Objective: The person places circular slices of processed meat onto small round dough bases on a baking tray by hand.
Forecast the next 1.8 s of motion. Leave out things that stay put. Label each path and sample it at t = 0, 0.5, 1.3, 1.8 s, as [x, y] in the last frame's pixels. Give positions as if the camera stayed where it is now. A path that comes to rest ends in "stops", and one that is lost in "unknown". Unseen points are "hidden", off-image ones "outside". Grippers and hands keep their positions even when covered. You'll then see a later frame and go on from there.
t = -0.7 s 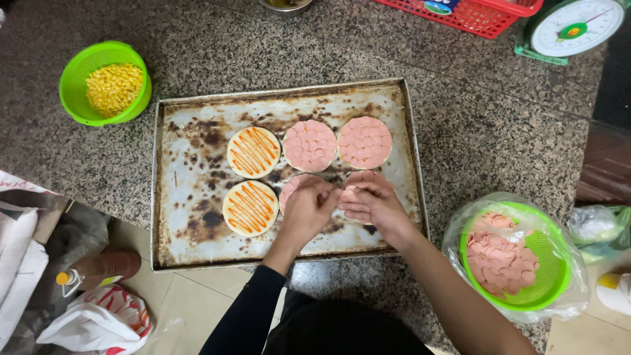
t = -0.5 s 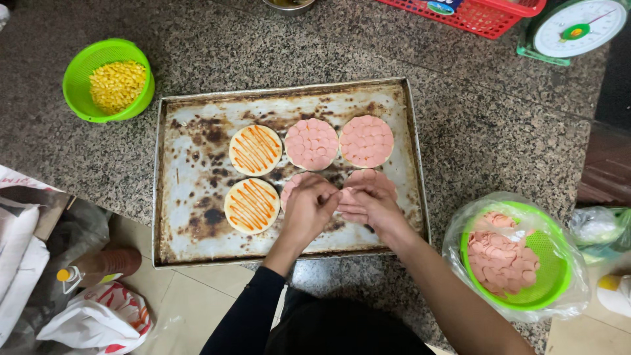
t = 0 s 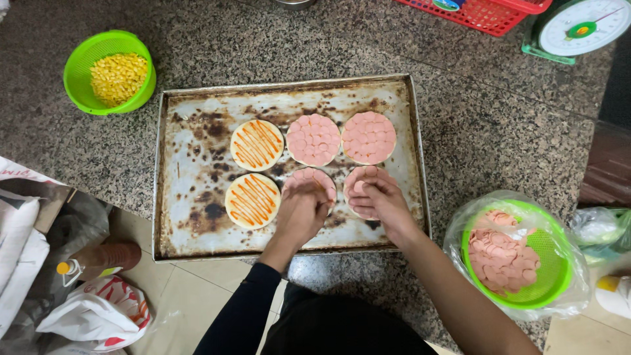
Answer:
small stack of pink meat slices: [358, 187] [352, 193] [350, 198] [354, 199]

